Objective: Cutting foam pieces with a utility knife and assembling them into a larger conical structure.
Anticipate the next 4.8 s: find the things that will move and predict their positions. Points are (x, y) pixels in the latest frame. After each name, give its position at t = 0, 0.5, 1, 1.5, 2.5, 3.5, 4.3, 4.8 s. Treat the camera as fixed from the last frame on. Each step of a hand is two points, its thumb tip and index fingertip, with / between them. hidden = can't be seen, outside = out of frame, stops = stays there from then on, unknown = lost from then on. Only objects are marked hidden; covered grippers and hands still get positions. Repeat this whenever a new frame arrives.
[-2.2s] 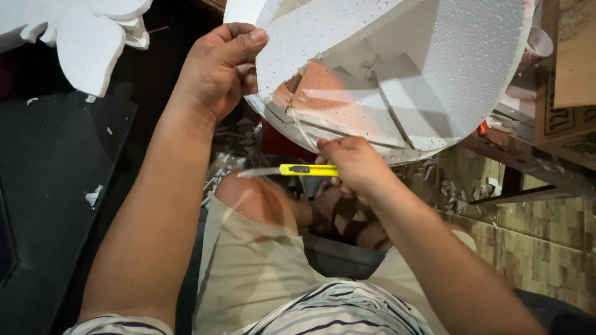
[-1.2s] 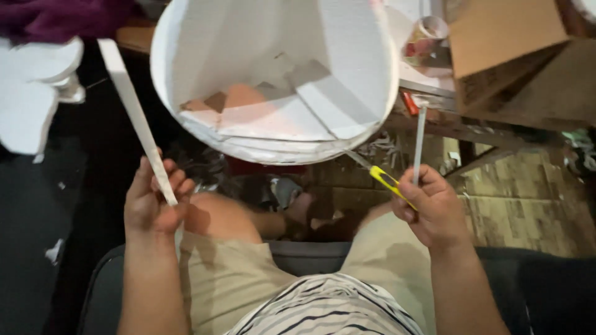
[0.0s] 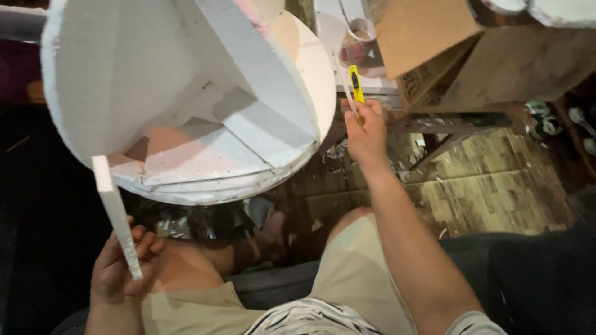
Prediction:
yellow utility knife: (357, 87) (315, 75) hidden hidden hidden hidden hidden hidden
flat white foam wedge: (116, 216) (113, 221) (125, 213) (163, 204) (166, 204) stops
translucent glue stick: (347, 91) (322, 79) (314, 13) outside hidden hidden hidden hidden
left hand: (117, 232)/(131, 220) (114, 235)/(128, 220) (122, 230)/(134, 217) (144, 223)/(158, 207) (146, 222)/(162, 205) stops
right hand: (349, 117)/(343, 106) (327, 101)/(321, 103) (343, 87)/(336, 85) outside outside outside outside outside

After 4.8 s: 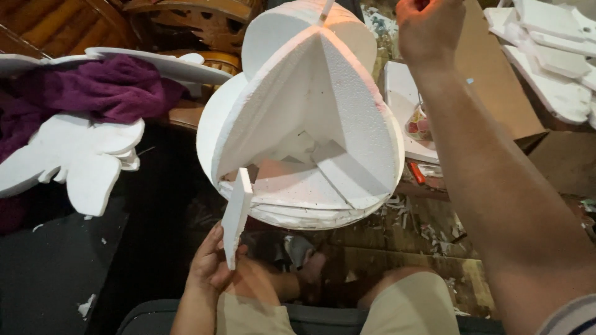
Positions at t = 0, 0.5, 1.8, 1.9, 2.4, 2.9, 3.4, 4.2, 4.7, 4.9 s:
flat white foam wedge: (237, 215) (237, 215) (220, 206) (219, 205) (212, 202) (210, 202) (213, 204) stops
translucent glue stick: hidden hidden (329, 178) (330, 177) (327, 187) (292, 161) (279, 157) (277, 157) (284, 151) (281, 158)
left hand: (220, 228)/(231, 218) (220, 228)/(232, 216) (205, 222)/(211, 215) (205, 222)/(210, 216) (200, 222)/(206, 222) (198, 223)/(205, 223) (200, 222)/(207, 222) (203, 223)/(211, 216) stops
right hand: outside/(410, 8) outside (335, 203)/(334, 201) (335, 201)/(335, 199) (330, 204)/(325, 203) (309, 181)/(309, 174) (294, 167)/(294, 158) (296, 164)/(292, 157) (299, 167)/(299, 160) (295, 176)/(292, 171)

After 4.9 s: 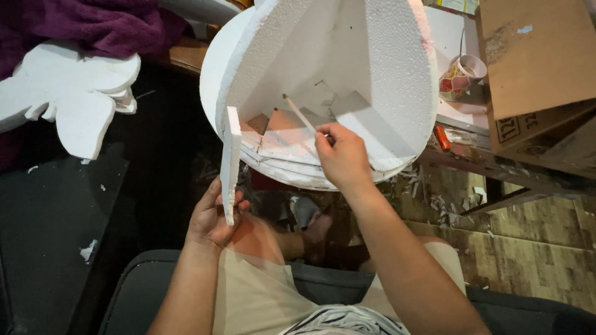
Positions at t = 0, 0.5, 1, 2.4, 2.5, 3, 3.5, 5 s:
translucent glue stick: (304, 118) (298, 121) (297, 118) (280, 125) (281, 125) (281, 123) (275, 125) (261, 130)
right hand: (317, 140)/(314, 134) (313, 139)/(312, 129) (319, 130)/(313, 121) (282, 145)/(284, 139) (282, 144)/(284, 138) (283, 141)/(284, 135) (276, 143)/(279, 134) (273, 153)/(269, 145)

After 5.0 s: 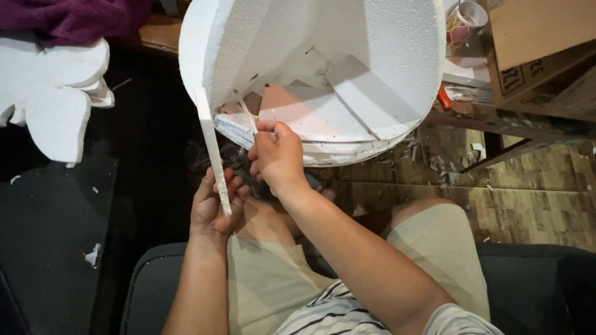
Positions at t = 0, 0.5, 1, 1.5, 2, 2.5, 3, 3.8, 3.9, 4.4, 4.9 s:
flat white foam wedge: (213, 149) (212, 149) (210, 148) (208, 148) (211, 147) (214, 151) (234, 148) (253, 126) (249, 120) (241, 113) (241, 111)
translucent glue stick: (247, 112) (247, 114) (239, 123) (292, 123) (272, 106) (269, 105) (325, 72) (312, 78) (312, 75) (294, 78) (283, 80)
left hand: (208, 170)/(216, 174) (208, 170)/(217, 166) (206, 172)/(217, 163) (205, 170)/(216, 160) (205, 170)/(215, 171) (205, 171)/(215, 172) (215, 167)/(220, 160) (217, 138)/(208, 134) (214, 136)/(205, 133) (217, 119)/(208, 130) (214, 117)/(205, 129)
right hand: (262, 135)/(257, 127) (252, 137)/(250, 125) (256, 144)/(249, 130) (306, 144)/(305, 131) (288, 106)/(289, 108) (285, 106)/(300, 114) (335, 88)/(335, 78) (285, 135)/(292, 89) (283, 135)/(292, 89) (262, 140)/(276, 99) (250, 151)/(265, 106)

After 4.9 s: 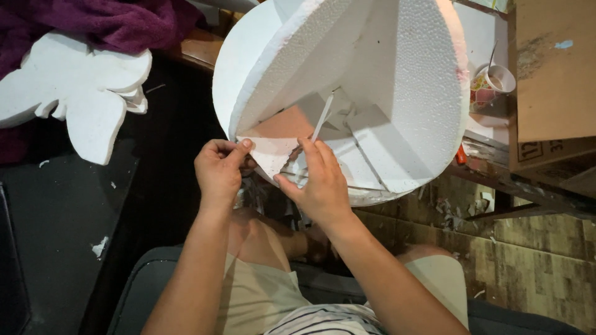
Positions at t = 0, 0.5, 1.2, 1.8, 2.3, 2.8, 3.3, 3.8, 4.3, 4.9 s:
flat white foam wedge: (276, 139) (273, 139) (272, 141) (268, 142) (265, 143) (269, 141) (265, 141) (264, 138) (262, 138) (270, 134)
translucent glue stick: (322, 118) (319, 120) (318, 122) (316, 127) (316, 129) (309, 127) (298, 126) (302, 123) (298, 124) (295, 123)
left hand: (248, 140)/(236, 149) (246, 139)/(232, 145) (244, 141)/(237, 121) (248, 140)/(241, 125) (244, 140)/(238, 125) (239, 142)/(236, 129) (238, 145)/(235, 129) (233, 143)/(231, 124) (238, 140)/(235, 126) (238, 138)/(232, 124)
right hand: (277, 179)/(301, 139) (275, 179)/(298, 138) (276, 182)/(297, 140) (274, 182)/(296, 147) (279, 176)/(294, 150) (284, 163)/(290, 152) (281, 159)/(289, 154) (285, 155)/(291, 150) stops

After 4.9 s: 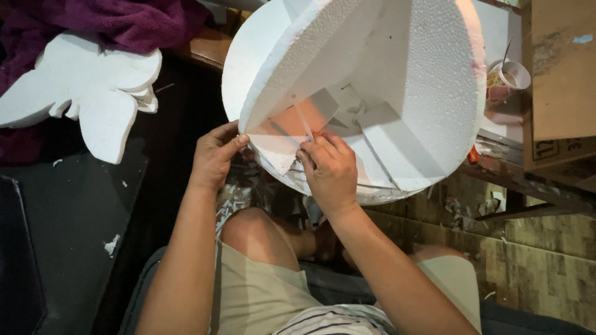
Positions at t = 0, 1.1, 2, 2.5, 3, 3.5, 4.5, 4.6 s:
flat white foam wedge: (283, 133) (319, 131) (321, 135) (314, 133) (325, 143) stops
translucent glue stick: (305, 123) (408, 141) (405, 150) (398, 152) (415, 139) outside outside outside
left hand: (249, 137)/(243, 124) (285, 123)/(236, 126) (274, 125)/(226, 132) (259, 126)/(222, 136) (270, 179)/(261, 171) (281, 226)/(266, 218) stops
right hand: (296, 151)/(302, 146) (417, 167)/(416, 157) (410, 174)/(411, 161) (417, 178)/(415, 166) (435, 164)/(432, 159) outside outside outside

